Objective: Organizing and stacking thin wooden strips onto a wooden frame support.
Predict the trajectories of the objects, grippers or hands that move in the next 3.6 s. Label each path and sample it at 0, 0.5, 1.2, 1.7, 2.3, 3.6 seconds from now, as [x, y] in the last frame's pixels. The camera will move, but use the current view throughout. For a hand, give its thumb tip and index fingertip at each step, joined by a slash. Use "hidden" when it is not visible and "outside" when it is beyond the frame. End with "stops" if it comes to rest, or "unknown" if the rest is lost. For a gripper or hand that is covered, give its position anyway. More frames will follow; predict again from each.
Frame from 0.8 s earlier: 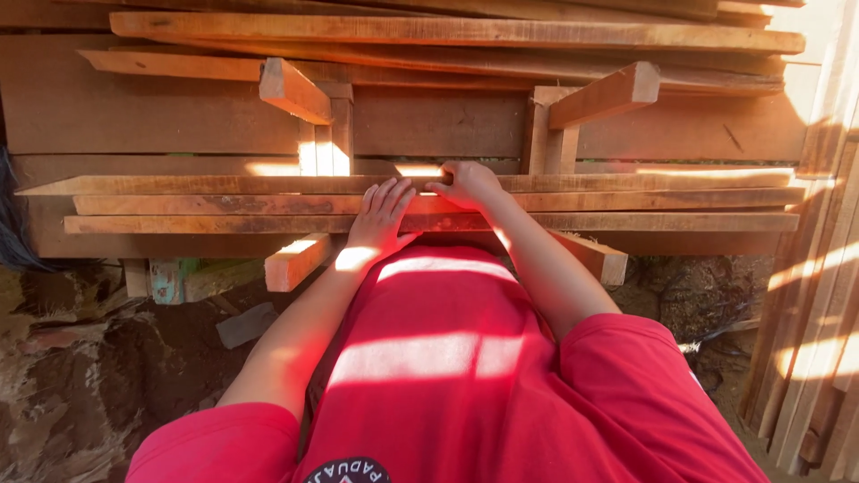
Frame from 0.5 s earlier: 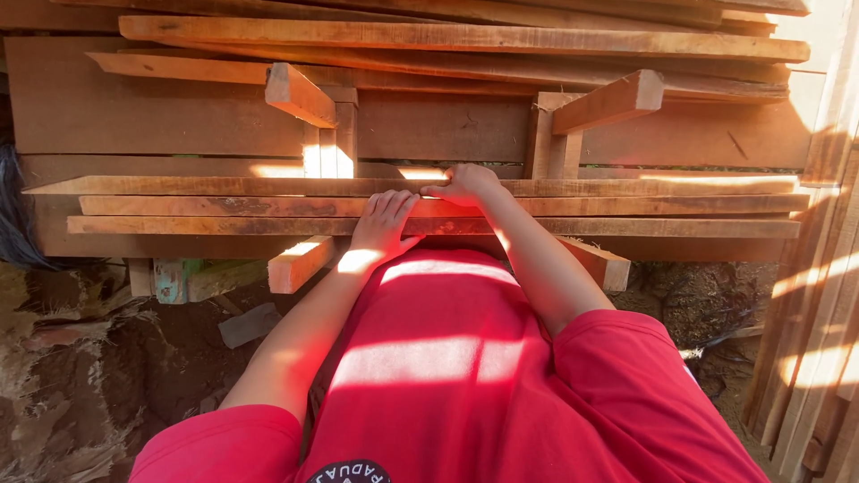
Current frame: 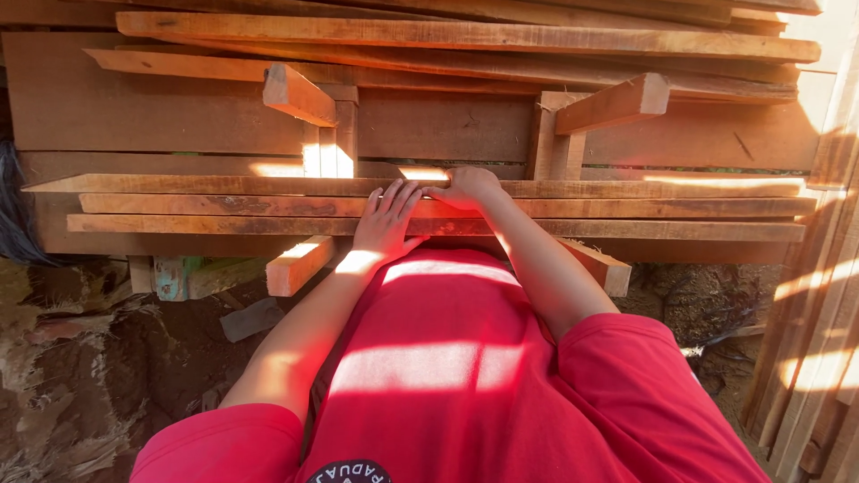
long thin wooden strip with a pointed end: [421, 188] [434, 174] [430, 228] [426, 234] [428, 229] [416, 226]
left hand: [420, 243]/[419, 192] [431, 214]/[410, 164] [425, 242]/[427, 219] [424, 247]/[420, 226] [423, 245]/[427, 219] [417, 243]/[421, 218]
right hand: [427, 191]/[453, 186] [430, 195]/[449, 173] [445, 241]/[446, 220] [441, 248]/[450, 225] [444, 247]/[442, 222] [451, 243]/[455, 217]

